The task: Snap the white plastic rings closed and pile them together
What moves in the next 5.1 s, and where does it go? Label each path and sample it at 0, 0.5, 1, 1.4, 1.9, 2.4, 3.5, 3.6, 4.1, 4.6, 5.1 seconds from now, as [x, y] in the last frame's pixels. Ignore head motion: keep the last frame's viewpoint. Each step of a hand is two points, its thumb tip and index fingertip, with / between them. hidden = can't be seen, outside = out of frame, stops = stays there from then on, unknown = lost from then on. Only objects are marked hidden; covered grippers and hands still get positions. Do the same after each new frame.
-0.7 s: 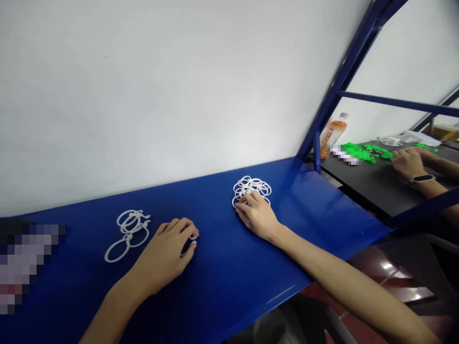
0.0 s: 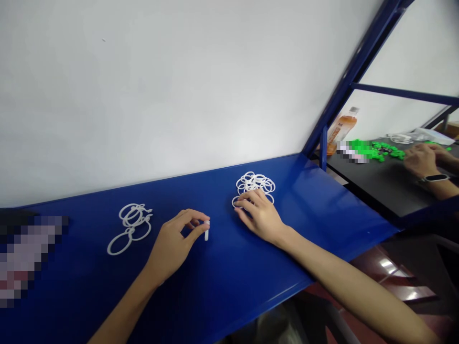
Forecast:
white plastic snap ring: [207, 230] [215, 237] [218, 245] [216, 238] [230, 208] [238, 198] [237, 197] [237, 197] [237, 197] [237, 197] hidden
white plastic snap ring: [154, 271] [154, 271] [154, 271] [154, 271] [154, 271] [154, 274] [224, 239] [222, 237] [224, 247] [207, 244] [233, 197]
left hand: [207, 222]/[207, 221] [211, 224]/[210, 225] [215, 231]/[212, 237] [211, 224]/[209, 227] [177, 210]/[175, 207] [165, 259]/[168, 254] [216, 233]/[215, 231] [213, 230]/[212, 232] [213, 236]/[214, 249] [205, 225]/[203, 232] [144, 215]/[153, 197]
right hand: [237, 210]/[233, 207] [224, 234]/[222, 230] [227, 243]/[225, 247] [223, 240]/[215, 229] [233, 218]/[229, 218] [238, 200]/[235, 197] [221, 235]/[219, 233] [221, 235]/[219, 227] [226, 244]/[224, 248] [224, 242]/[216, 240] [243, 195]/[234, 195]

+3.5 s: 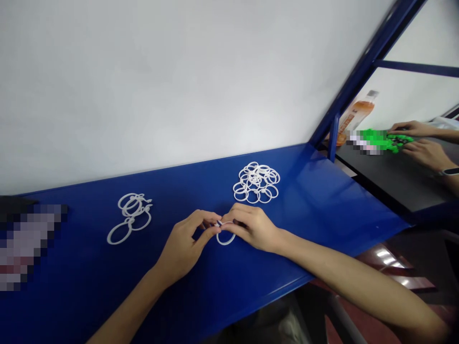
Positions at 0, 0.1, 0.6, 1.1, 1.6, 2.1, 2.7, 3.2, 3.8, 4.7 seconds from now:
white plastic snap ring: [226, 234] [224, 232] [226, 242] [208, 240] [236, 188] [236, 187] hidden hidden hidden hidden
white plastic snap ring: [133, 207] [133, 207] [133, 207] [133, 207] hidden hidden [210, 219] [220, 232] [219, 239] [221, 237]
left hand: [217, 225]/[217, 223] [215, 222]/[213, 224] [214, 228]/[215, 241] [206, 217]/[204, 224] [143, 205]/[152, 187] [141, 200]/[142, 202] [204, 213]/[199, 220] [214, 224]/[213, 227] [213, 225]/[212, 236] [214, 225]/[209, 230]
right hand: [223, 228]/[220, 226] [222, 228]/[220, 219] [228, 237]/[225, 240] [225, 235]/[217, 233] [246, 187]/[237, 186] [243, 182]/[239, 179] [214, 220]/[212, 216] [217, 227]/[216, 228] [218, 234]/[221, 235] [216, 230]/[219, 232]

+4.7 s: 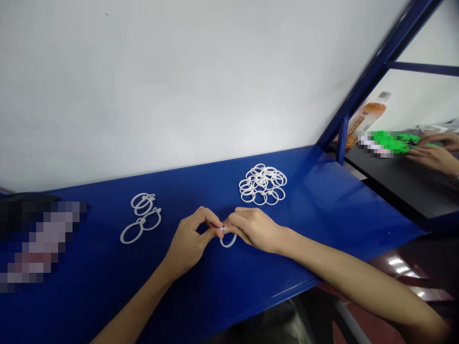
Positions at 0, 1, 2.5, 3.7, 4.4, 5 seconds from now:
white plastic snap ring: [228, 236] [290, 182] [288, 190] [285, 188] stops
white plastic snap ring: [151, 221] hidden [198, 211] [217, 214] [220, 219] [214, 211]
white plastic snap ring: [131, 233] hidden [190, 218] [203, 215] [197, 213] [190, 211]
left hand: [222, 224]/[217, 228] [154, 208]/[157, 200] [193, 209]/[194, 204] [209, 217]/[210, 202] [208, 216]/[216, 211] [204, 211]/[203, 205]
right hand: [223, 229]/[226, 231] [290, 187]/[289, 187] [286, 187]/[284, 187] [221, 209]/[218, 210] [222, 209]/[216, 210] [221, 219]/[210, 209]

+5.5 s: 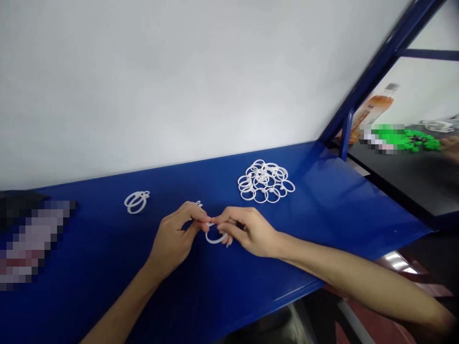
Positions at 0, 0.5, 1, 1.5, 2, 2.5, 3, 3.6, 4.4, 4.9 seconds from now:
white plastic snap ring: [215, 232] [218, 219] [213, 226] [249, 171] [245, 175] [244, 174] [244, 174] [244, 174] hidden hidden
white plastic snap ring: [188, 211] [188, 211] [188, 211] [190, 208] [190, 210] [204, 213] [220, 228] [220, 225] [217, 229] [211, 224]
left hand: [205, 215]/[207, 224] [216, 215]/[216, 222] [211, 215]/[216, 218] [199, 208]/[196, 195] [188, 207]/[194, 199] [196, 207]/[195, 213] [213, 215]/[213, 214] [211, 214]/[205, 218] [211, 214]/[211, 212] [210, 214]/[209, 215]
right hand: [219, 226]/[216, 232] [221, 216]/[225, 216] [225, 219]/[215, 219] [257, 165]/[256, 167] [256, 167]/[253, 166] [211, 219]/[210, 206] [217, 220]/[216, 218] [223, 215]/[219, 215] [218, 222]/[220, 225] [223, 220]/[216, 221]

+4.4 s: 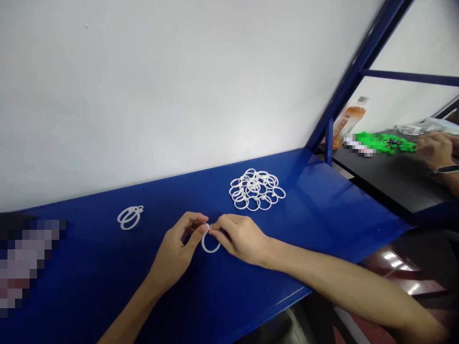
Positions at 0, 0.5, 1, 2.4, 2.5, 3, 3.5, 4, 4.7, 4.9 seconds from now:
white plastic snap ring: [211, 240] [206, 235] [244, 173] [237, 176] stops
white plastic snap ring: [128, 215] [128, 215] hidden [205, 220] [206, 221] [214, 229] [211, 227] [214, 230] [206, 222] [210, 230]
white plastic snap ring: [131, 221] [131, 221] hidden [199, 226] [199, 227] [219, 247] [192, 233] [188, 233] [178, 235] [178, 235]
left hand: [205, 225]/[205, 223] [204, 225]/[203, 226] [146, 213]/[140, 208] [200, 225]/[203, 215] [202, 225]/[204, 216] [211, 241]/[209, 219] [192, 221]/[201, 218] [192, 227]/[206, 214] [194, 220]/[195, 216] [197, 227]/[198, 220]
right hand: [212, 233]/[214, 235] [216, 231]/[209, 231] [252, 170]/[250, 171] [205, 222]/[206, 218] [207, 224]/[207, 220] [213, 223]/[207, 223] [208, 226]/[206, 221] [210, 224]/[206, 222] [209, 225]/[201, 221] [211, 221]/[205, 222]

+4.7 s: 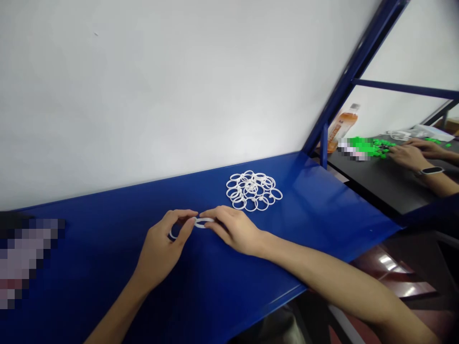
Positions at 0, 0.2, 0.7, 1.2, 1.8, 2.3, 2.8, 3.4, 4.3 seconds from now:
white plastic snap ring: [204, 222] [208, 230] [209, 241] [264, 186] [253, 182] hidden hidden hidden hidden
white plastic snap ring: [174, 232] [174, 232] [174, 232] [174, 232] [188, 226] [196, 219] [197, 238] [245, 188] hidden
left hand: [193, 219]/[194, 216] [195, 226]/[196, 219] [197, 225]/[200, 234] [198, 225]/[184, 209] [194, 221]/[190, 211] [199, 217]/[197, 218] [204, 228]/[205, 218] [180, 219]/[194, 208] [198, 224]/[190, 207]
right hand: [207, 224]/[200, 220] [210, 220]/[203, 221] [206, 234]/[203, 237] [265, 188]/[261, 190] [252, 183]/[252, 185] [209, 230]/[205, 219] [214, 232]/[211, 234] [249, 185]/[244, 185] [259, 174]/[257, 171]

